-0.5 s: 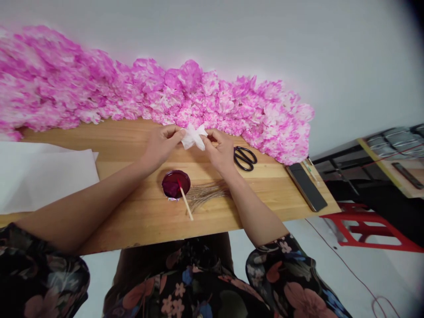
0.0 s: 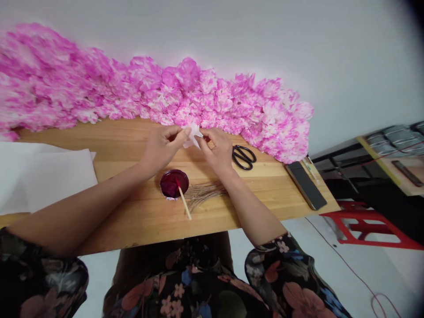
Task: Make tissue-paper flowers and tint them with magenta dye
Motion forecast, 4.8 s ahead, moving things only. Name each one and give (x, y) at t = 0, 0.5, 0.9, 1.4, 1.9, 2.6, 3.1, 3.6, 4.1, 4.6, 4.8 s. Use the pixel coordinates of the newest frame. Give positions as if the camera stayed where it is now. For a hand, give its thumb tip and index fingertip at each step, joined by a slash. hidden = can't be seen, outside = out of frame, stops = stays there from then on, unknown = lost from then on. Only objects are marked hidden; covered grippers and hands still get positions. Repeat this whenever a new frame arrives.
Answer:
left hand: (189, 128)/(181, 146) (185, 136)/(180, 146) (187, 125)/(177, 145) (179, 120)/(176, 127) (176, 122)/(172, 132) (189, 138)/(185, 145) (193, 136)/(179, 152) (189, 138)/(186, 144) (182, 135)/(178, 140) (173, 119)/(174, 123) (183, 125)/(178, 122)
right hand: (195, 135)/(194, 140) (192, 135)/(190, 141) (194, 132)/(194, 136) (196, 131)/(197, 135) (199, 129)/(199, 134) (202, 127)/(203, 133) (205, 123)/(205, 133) (191, 132)/(195, 124) (196, 136)/(195, 126) (196, 136)/(193, 132) (194, 139)/(189, 133)

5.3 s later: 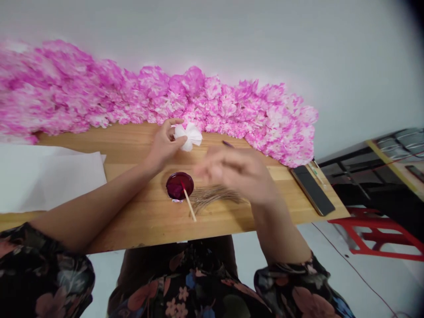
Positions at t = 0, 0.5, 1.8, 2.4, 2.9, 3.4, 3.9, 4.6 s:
white tissue-paper flower: (189, 136) (190, 136) (194, 143) (194, 139) (195, 138) (195, 138) (196, 137) (196, 145)
left hand: (186, 139)/(182, 123) (188, 139)/(184, 123) (188, 140)/(188, 127) (196, 144)/(193, 149) (196, 145)/(193, 151) (194, 146)/(192, 149) (193, 145)/(193, 148) (191, 138)/(188, 145)
right hand: (209, 156)/(209, 143) (236, 156)/(234, 158) (194, 144)/(203, 150) (192, 141)/(200, 151) (195, 146)/(200, 151) (193, 148)/(199, 152) (197, 143)/(198, 151) (202, 139)/(202, 146)

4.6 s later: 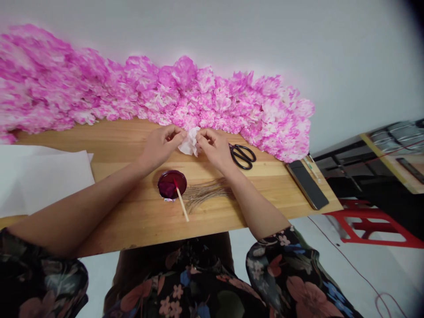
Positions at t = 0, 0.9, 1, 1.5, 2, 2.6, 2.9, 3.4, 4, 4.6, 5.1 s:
white tissue-paper flower: (190, 141) (189, 140) (190, 141) (190, 142) (188, 139) (192, 141) (189, 132) stops
left hand: (185, 135)/(182, 142) (187, 141)/(188, 144) (186, 140)/(186, 143) (190, 138)/(186, 141) (187, 136)/(185, 143) (196, 138)/(187, 153) (192, 142)/(187, 146) (184, 136)/(180, 145) (189, 137)/(182, 144) (185, 135)/(182, 142) (188, 140)/(183, 144)
right hand: (195, 135)/(197, 143) (188, 138)/(190, 142) (190, 135)/(189, 142) (190, 135)/(189, 141) (188, 134)/(192, 140) (191, 131)/(194, 139) (205, 122)/(197, 135) (192, 132)/(197, 142) (195, 129)/(197, 137) (192, 133)/(199, 139) (192, 133)/(195, 135)

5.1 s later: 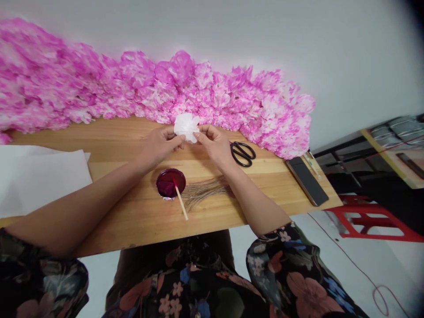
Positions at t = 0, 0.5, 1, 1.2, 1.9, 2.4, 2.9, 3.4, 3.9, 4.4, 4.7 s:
white tissue-paper flower: (187, 126) (188, 129) (188, 130) (187, 129) (183, 125) (186, 128) (189, 129) (190, 129) (186, 136) stops
left hand: (186, 137)/(182, 142) (187, 135)/(181, 143) (185, 131)/(181, 143) (183, 132)/(184, 144) (183, 133)/(182, 145) (186, 138)/(187, 148) (186, 139)/(188, 146) (187, 142)/(190, 144) (182, 135)/(184, 128) (182, 135)/(184, 135) (182, 135)/(185, 134)
right hand: (190, 130)/(193, 132) (188, 132)/(191, 128) (199, 121)/(200, 120) (186, 160)/(181, 164) (192, 129)/(193, 138) (186, 140)/(187, 139) (192, 137)/(190, 143) (188, 138)/(193, 142) (191, 137)/(187, 136) (191, 138)/(187, 139) (191, 139)/(191, 143)

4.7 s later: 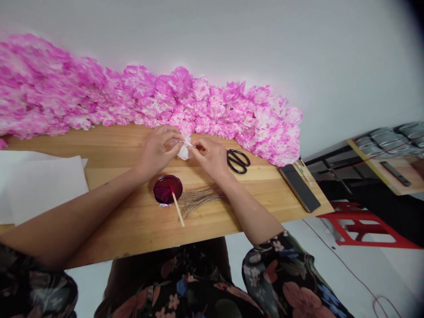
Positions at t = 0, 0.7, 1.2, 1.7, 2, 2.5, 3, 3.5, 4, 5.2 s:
white tissue-paper flower: (185, 147) (187, 146) (190, 135) (189, 136) (189, 138) stops
left hand: (180, 142)/(183, 142) (184, 145)/(186, 149) (185, 145)/(185, 148) (184, 145)/(184, 149) (185, 146)/(185, 149) (183, 147)/(183, 152) (184, 148)/(183, 152) (182, 147)/(183, 150) (184, 149)/(183, 152) (185, 145)/(185, 148)

